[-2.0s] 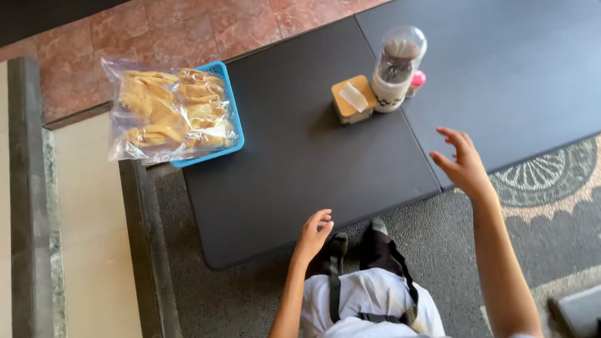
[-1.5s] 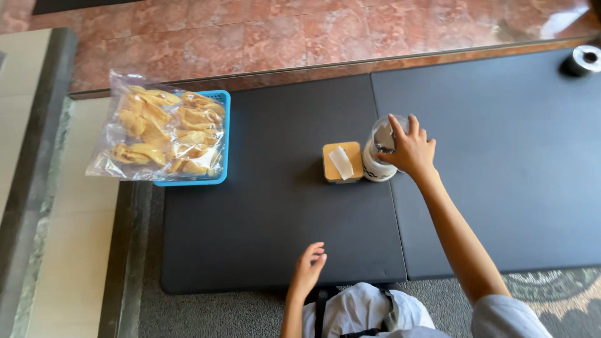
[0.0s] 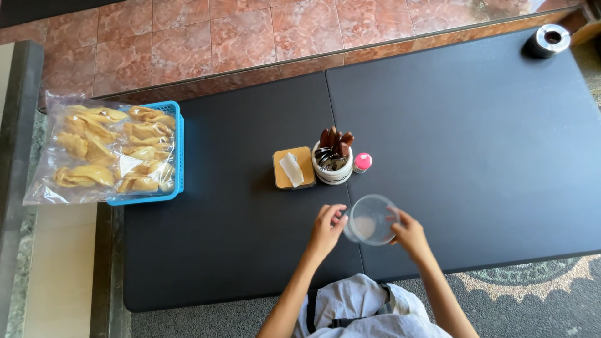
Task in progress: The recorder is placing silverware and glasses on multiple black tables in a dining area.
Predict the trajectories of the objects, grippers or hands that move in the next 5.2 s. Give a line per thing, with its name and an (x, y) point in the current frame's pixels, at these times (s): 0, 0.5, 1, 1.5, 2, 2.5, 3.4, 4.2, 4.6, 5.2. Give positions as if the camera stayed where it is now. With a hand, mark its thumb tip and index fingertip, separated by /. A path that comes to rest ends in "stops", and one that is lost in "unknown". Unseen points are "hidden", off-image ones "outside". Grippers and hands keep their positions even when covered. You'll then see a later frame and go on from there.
clear plastic cover: (371, 221) (400, 164) stops
wooden-handled knife: hidden hidden (332, 167) (338, 241) (342, 227) (337, 226) (338, 239) stops
metal fork: hidden hidden hidden hidden hidden hidden hidden (356, 161) (268, 244) (238, 244)
left hand: (346, 218)/(345, 208) (342, 155)/(336, 143) (345, 161)/(338, 156) (347, 286)/(340, 275) (338, 278)/(330, 251) (343, 281)/(342, 247) (335, 267)/(334, 239) (324, 270)/(319, 252) (246, 265)/(237, 253) (234, 265)/(240, 265)
right hand: (395, 226)/(389, 206) (411, 173)/(421, 166) (397, 221)/(388, 215) (343, 255)/(338, 246) (343, 252)/(346, 228) (345, 251)/(340, 225) (350, 143)/(357, 136) (367, 160)/(365, 156) (294, 230)/(295, 230) (279, 256)/(278, 247)

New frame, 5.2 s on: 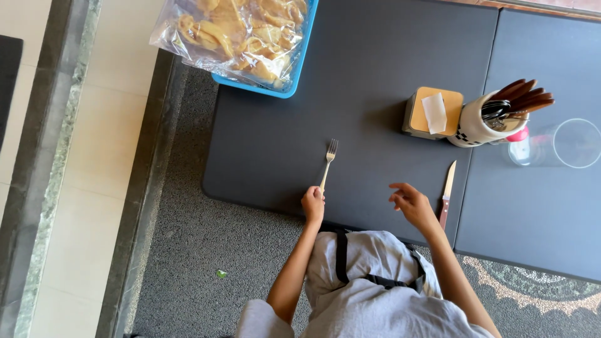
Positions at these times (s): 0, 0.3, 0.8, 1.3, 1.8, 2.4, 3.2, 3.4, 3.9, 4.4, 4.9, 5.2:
slim metal utensil: hidden hidden hidden (544, 110) (561, 116) hidden hidden hidden hidden hidden hidden hidden
large metal spoon: hidden hidden hidden hidden hidden (501, 108) (565, 104) (426, 159) (527, 110) (507, 108) hidden hidden
left hand: (318, 188)/(322, 189) (326, 189)/(324, 192) (330, 183)/(323, 180) (329, 186)/(323, 180) (331, 194)/(322, 181) (331, 199)/(321, 186) (329, 193)/(323, 182) (343, 182)/(345, 173) (332, 201)/(333, 193) (353, 192)/(354, 184) (369, 197)/(369, 189) (366, 197)/(367, 189)
right hand: (395, 196)/(392, 187) (402, 203)/(400, 196) (501, 152)/(500, 143) (572, 120)/(570, 116) outside/(600, 117) (509, 115)/(510, 109) outside (471, 132)/(467, 130) (580, 119)/(578, 115) (514, 117)/(516, 116) (502, 108)/(504, 112) (519, 112)/(521, 109)

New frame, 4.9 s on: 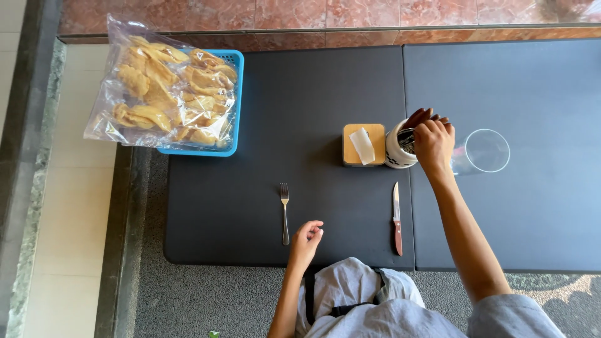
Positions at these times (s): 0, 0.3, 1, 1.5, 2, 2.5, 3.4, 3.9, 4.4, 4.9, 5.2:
metal spoon: hidden (420, 138) (403, 155) (274, 229) (268, 207) (269, 206) (269, 205) (270, 205) (273, 213) stops
metal spoon: hidden hidden hidden hidden hidden hidden hidden hidden hidden (422, 129) (456, 124)
left hand: (322, 232)/(321, 223) (319, 232)/(319, 224) (303, 226)/(306, 221) (272, 238)/(273, 238) (269, 211)/(265, 207) (271, 216)/(266, 204) (274, 215)/(268, 199) (275, 215)/(269, 199) (268, 218)/(253, 203) (272, 213)/(260, 202) (328, 219)/(318, 206)
right hand: (417, 128)/(419, 132) (428, 131)/(428, 129) (440, 155)/(437, 154) (287, 216)/(286, 216) (290, 246)/(276, 224) (286, 242)/(276, 220) (285, 237)/(277, 218) (284, 238)/(277, 219) (313, 223)/(314, 204) (425, 136)/(431, 127) (472, 127)/(475, 127)

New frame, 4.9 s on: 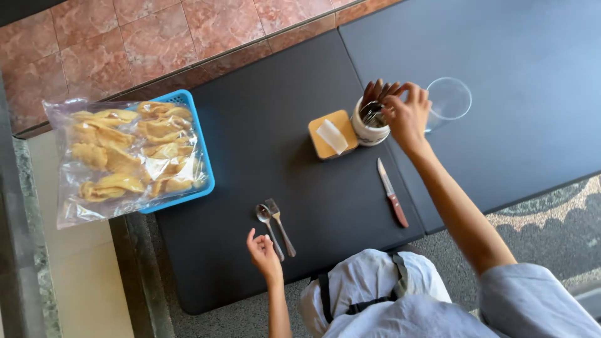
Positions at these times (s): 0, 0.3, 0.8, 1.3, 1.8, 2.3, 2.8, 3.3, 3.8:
metal spoon: (378, 106) (412, 87) (533, 150) (484, 143) (492, 150) (482, 147) (476, 150) (512, 136) (512, 136)
metal fork: hidden hidden hidden hidden hidden hidden (375, 125) (422, 128) (486, 156)
left hand: (269, 237)/(254, 230) (323, 223)/(310, 214) (397, 198)/(394, 190) (391, 218)/(377, 196) (390, 219)/(376, 197) (393, 204)/(377, 186) (375, 132)/(372, 126) (420, 136)/(425, 136) (443, 188)/(433, 173)
right hand: (384, 111)/(386, 102) (422, 89)/(425, 88) (534, 131)/(530, 128) (476, 144)/(476, 137) (483, 160)/(490, 141) (479, 163)/(479, 152) (479, 161)/(480, 151) (494, 153)/(500, 136) (497, 174)/(492, 162)

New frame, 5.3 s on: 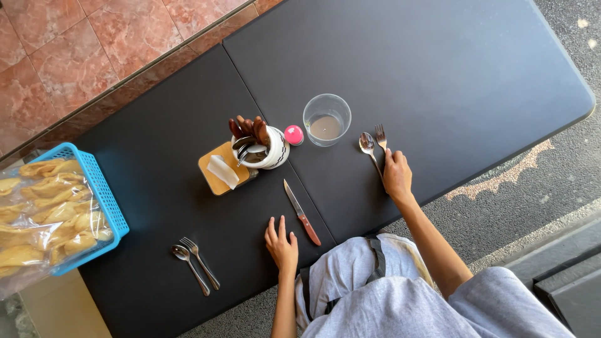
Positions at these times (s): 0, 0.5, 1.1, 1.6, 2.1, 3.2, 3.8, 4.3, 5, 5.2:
wooden-handled knife: hidden hidden hidden hidden hidden (271, 129) (455, 142) (445, 130) (453, 121) (462, 118)
left hand: (291, 233)/(282, 217) (291, 233)/(281, 217) (292, 233)/(283, 217) (291, 234)/(283, 217) (292, 234)/(283, 217) (293, 252)/(280, 242) (358, 297)/(345, 288) (378, 311)/(365, 302) (408, 165)/(390, 152) (408, 164)/(389, 152)
right hand: (389, 161)/(389, 148) (385, 162)/(387, 148) (388, 163)/(386, 150) (388, 164)/(386, 150) (382, 175)/(383, 161) (270, 120)/(278, 116) (473, 165)/(479, 162) (458, 159)/(467, 151) (466, 140)/(463, 120) (475, 137)/(472, 116)

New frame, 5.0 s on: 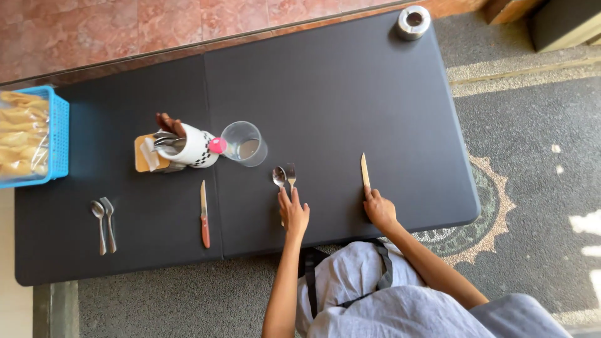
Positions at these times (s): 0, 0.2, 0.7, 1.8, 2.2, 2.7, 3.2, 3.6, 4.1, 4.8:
metal fork: (292, 183) (290, 184) (293, 187) (295, 190) stops
wooden-handled knife: (366, 183) (373, 184) (374, 186) (377, 183) (379, 181) (376, 181) (377, 185) (377, 188) (377, 188) (381, 184)
left hand: (306, 204)/(294, 187) (307, 204)/(293, 187) (309, 206)/(295, 189) (299, 209)/(287, 196) (296, 212)/(286, 193) (294, 215)/(282, 193) (273, 217)/(262, 203) (273, 220)/(268, 206) (400, 230)/(401, 215) (399, 196)/(386, 187)
right hand: (365, 202)/(367, 185) (371, 203)/(373, 184) (374, 204)/(374, 186) (374, 201)/(375, 184) (377, 199)/(377, 182) (372, 199)/(372, 181) (367, 204)/(372, 189) (356, 221)/(357, 207) (472, 256)/(475, 243) (589, 217)/(581, 209)

